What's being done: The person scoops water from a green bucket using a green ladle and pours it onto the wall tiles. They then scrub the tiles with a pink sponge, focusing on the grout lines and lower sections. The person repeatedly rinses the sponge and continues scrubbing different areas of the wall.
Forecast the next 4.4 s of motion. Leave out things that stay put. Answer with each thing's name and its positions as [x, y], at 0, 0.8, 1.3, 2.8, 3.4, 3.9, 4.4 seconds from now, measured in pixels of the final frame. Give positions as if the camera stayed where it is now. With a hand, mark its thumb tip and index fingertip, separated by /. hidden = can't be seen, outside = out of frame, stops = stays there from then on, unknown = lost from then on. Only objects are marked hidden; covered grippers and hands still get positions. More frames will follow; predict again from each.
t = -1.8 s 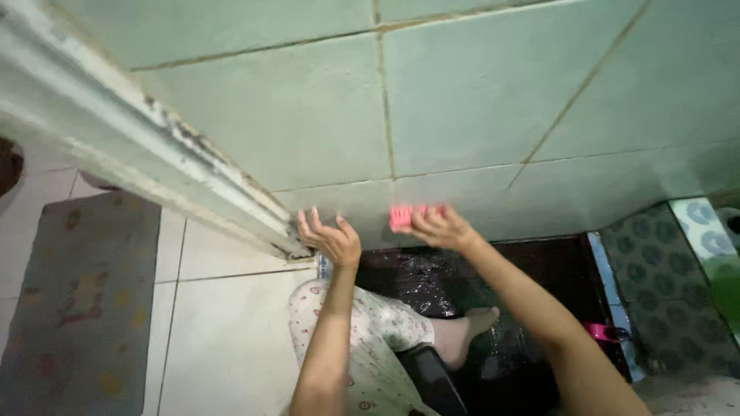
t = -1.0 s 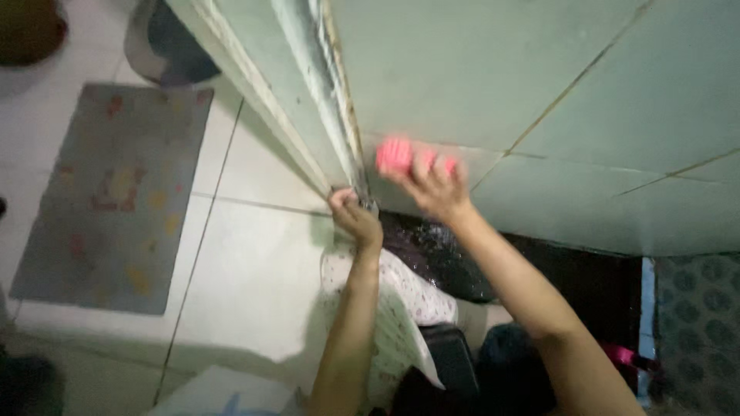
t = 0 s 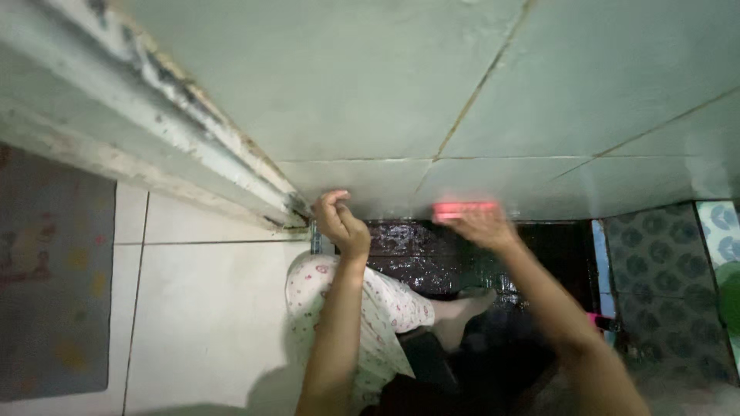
pink scrub brush: [465, 211] [448, 226] [512, 218] [525, 222] [527, 225] [508, 237] [523, 244]
left hand: [340, 205]/[345, 195] [355, 200]/[357, 188] [371, 193]/[375, 179] [512, 184]/[518, 172] [568, 193]/[587, 170] [595, 201]/[620, 185] [601, 196]/[625, 185]
right hand: [466, 222]/[441, 216] [457, 239]/[443, 229] [506, 233]/[489, 216] [515, 224]/[547, 231] [528, 220]/[559, 232] [513, 227]/[520, 236] [543, 233]/[550, 242]

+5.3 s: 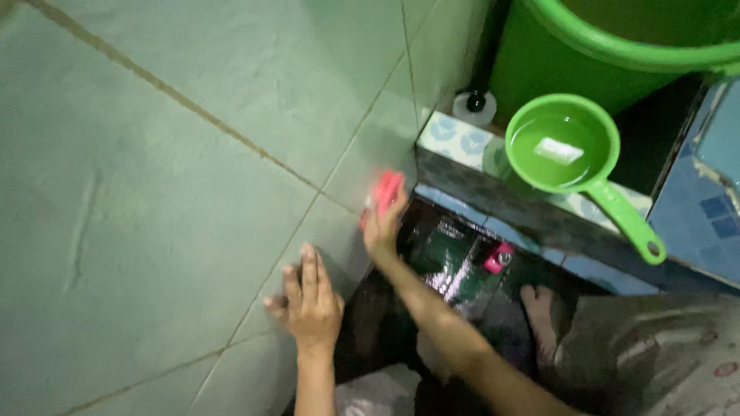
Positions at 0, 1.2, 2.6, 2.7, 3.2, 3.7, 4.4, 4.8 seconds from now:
pink scrub brush: [384, 194] [466, 20] [74, 211] outside outside [12, 196] [50, 85] outside
left hand: [312, 282]/[310, 253] [265, 338]/[253, 316] [139, 369]/[23, 391] [116, 374]/outside [32, 407]/outside outside outside outside
right hand: [377, 209]/[401, 193] [432, 26]/[459, 9] [86, 192]/outside outside outside [23, 233]/outside [44, 171]/[39, 73] outside

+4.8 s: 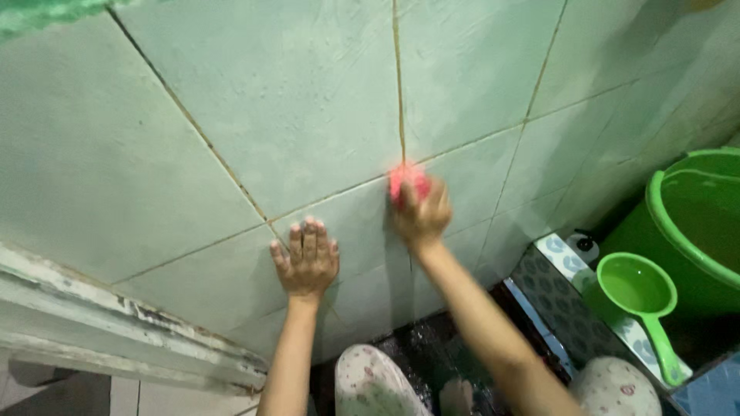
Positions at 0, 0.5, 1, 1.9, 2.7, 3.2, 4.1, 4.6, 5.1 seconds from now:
pink scrub brush: [409, 185] [377, 248] [341, 283] [167, 193] outside outside [460, 62] [465, 143] [492, 155]
left hand: [332, 238]/[318, 216] [318, 256]/[303, 238] [292, 270]/[274, 252] [226, 285]/[185, 263] [285, 148]/[234, 101] [355, 119]/[315, 69] [391, 139]/[372, 96] [401, 156]/[384, 119] [402, 179]/[388, 151]
right hand: [397, 190]/[408, 181] [367, 245]/[352, 245] [334, 269]/[305, 293] [177, 211]/[119, 229] outside outside [462, 75]/[469, 59] [492, 134]/[523, 115] [505, 150]/[535, 135]

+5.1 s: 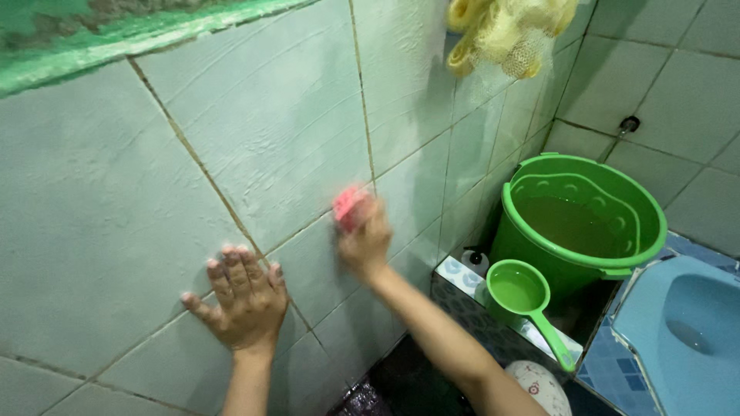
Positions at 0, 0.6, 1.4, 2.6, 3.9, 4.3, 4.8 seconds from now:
pink scrub brush: [353, 208] [438, 227] [412, 144] [394, 177] [143, 297] outside outside
left hand: [272, 263]/[240, 249] [274, 273]/[247, 259] [280, 284]/[254, 273] [253, 326]/[216, 326] outside outside outside
right hand: [361, 200]/[379, 181] [437, 213]/[450, 200] [403, 160]/[423, 144] [371, 183]/[396, 165] [137, 325]/[135, 328] outside outside

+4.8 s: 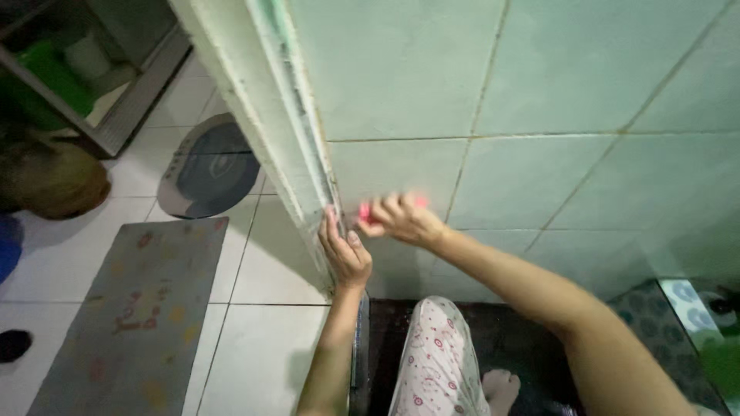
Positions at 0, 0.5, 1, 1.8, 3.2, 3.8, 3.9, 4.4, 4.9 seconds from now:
pink scrub brush: [387, 209] [382, 212] [309, 55] outside [543, 128] [606, 148] [597, 194] outside outside
left hand: [350, 230]/[329, 210] [325, 231]/[304, 215] [339, 186]/[315, 170] [374, 126]/[352, 98] [472, 153]/[464, 119] [513, 173]/[511, 141] [520, 172]/[519, 139] [633, 123]/[654, 86] [646, 142]/[681, 107]
right hand: [370, 211]/[351, 210] [367, 212]/[345, 211] [306, 28]/[270, 14] outside [533, 98]/[530, 93] [608, 123]/[628, 126] [585, 174]/[587, 175] outside outside

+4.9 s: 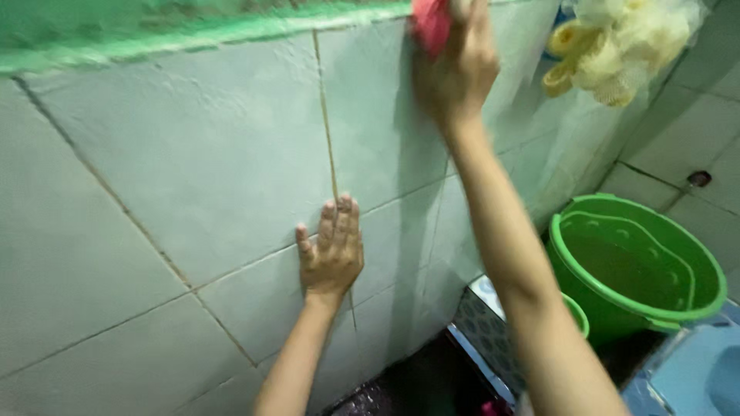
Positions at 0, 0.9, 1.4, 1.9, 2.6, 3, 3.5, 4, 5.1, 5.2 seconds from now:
pink scrub brush: [432, 21] [452, 218] [438, 192] [453, 306] [415, 343] [438, 351] [439, 352] [394, 385] [435, 343] [445, 334]
left hand: [351, 233]/[352, 202] [362, 232]/[361, 205] [378, 241]/[378, 215] [396, 274]/[404, 251] [417, 309]/[425, 292] [403, 336]/[410, 320] stops
right hand: [419, 58]/[447, 32] [443, 218]/[459, 214] [424, 196]/[459, 183] [454, 291]/[467, 294] [419, 337]/[435, 338] [440, 339]/[449, 342] [443, 343]/[448, 348] [410, 366]/[413, 367] [429, 337]/[446, 339] [444, 327]/[458, 327]

